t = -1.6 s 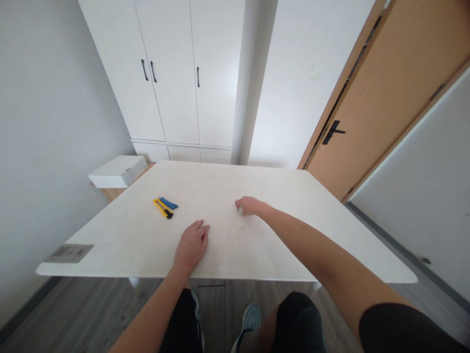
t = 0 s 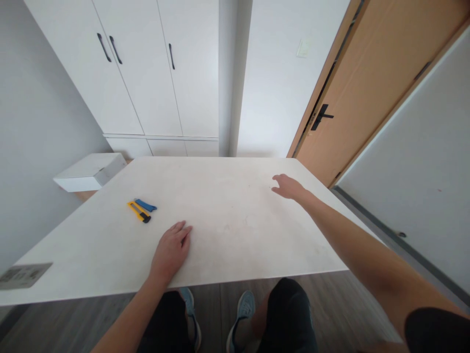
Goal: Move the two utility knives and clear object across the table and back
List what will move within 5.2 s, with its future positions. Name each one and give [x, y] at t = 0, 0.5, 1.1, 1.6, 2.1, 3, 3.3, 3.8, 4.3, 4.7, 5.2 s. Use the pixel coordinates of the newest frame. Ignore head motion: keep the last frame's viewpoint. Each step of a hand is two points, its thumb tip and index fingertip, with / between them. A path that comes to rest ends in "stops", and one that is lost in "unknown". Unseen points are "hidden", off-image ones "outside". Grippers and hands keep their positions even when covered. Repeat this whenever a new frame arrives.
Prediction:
yellow utility knife: [139, 211] [139, 211] [139, 211] [139, 211] [143, 221] [295, 206] [300, 207] stops
blue utility knife: [145, 205] [145, 205] [145, 205] [145, 205] [145, 205] [145, 205] [145, 205] [138, 202] [248, 217] [306, 218] [308, 215]
right hand: [272, 189]/[272, 180] [263, 231]/[266, 217] [262, 226]/[264, 218] [133, 216]/[145, 215] [150, 225]/[152, 221] [298, 204]/[293, 199] [189, 202]/[190, 202] [148, 203]/[148, 203] [259, 218]/[259, 215] [314, 217]/[310, 214] [311, 211]/[304, 208]

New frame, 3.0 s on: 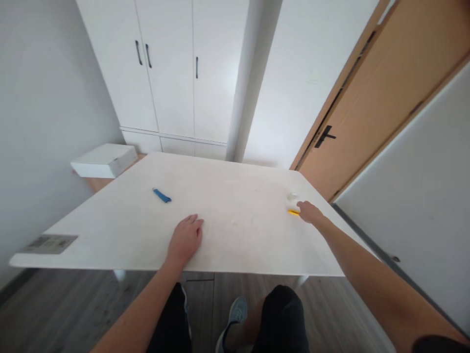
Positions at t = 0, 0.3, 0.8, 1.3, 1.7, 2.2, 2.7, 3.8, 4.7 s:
blue utility knife: [162, 196] [162, 196] [157, 192] [260, 215] [309, 224] [313, 220] stops
right hand: [300, 213]/[295, 208] [203, 197]/[202, 198] [165, 194]/[164, 194] [266, 219]/[266, 217] [315, 226]/[310, 223] [312, 220]/[305, 217] [306, 220]/[299, 217] [255, 229]/[257, 215] unknown

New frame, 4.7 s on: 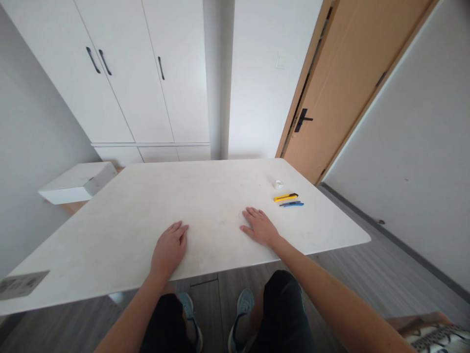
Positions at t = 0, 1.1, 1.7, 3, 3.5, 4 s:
yellow utility knife: [286, 197] [286, 197] [286, 197] [264, 186] [110, 219] [95, 231]
blue utility knife: [292, 204] [292, 204] [292, 204] [267, 189] [107, 220] [98, 221]

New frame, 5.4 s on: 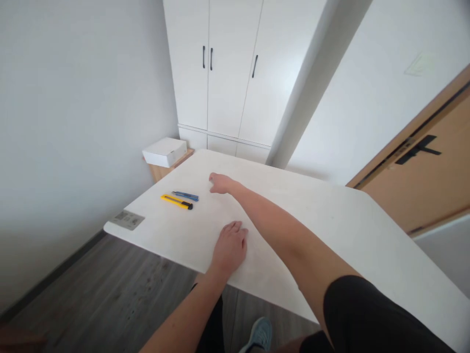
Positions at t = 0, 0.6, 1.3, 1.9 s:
small clear tape rolls: [211, 182] [195, 186] [198, 182] [200, 182]
right hand: [213, 192]/[210, 181] [197, 191]/[196, 182] [200, 185]/[204, 178] [208, 186]/[208, 179]

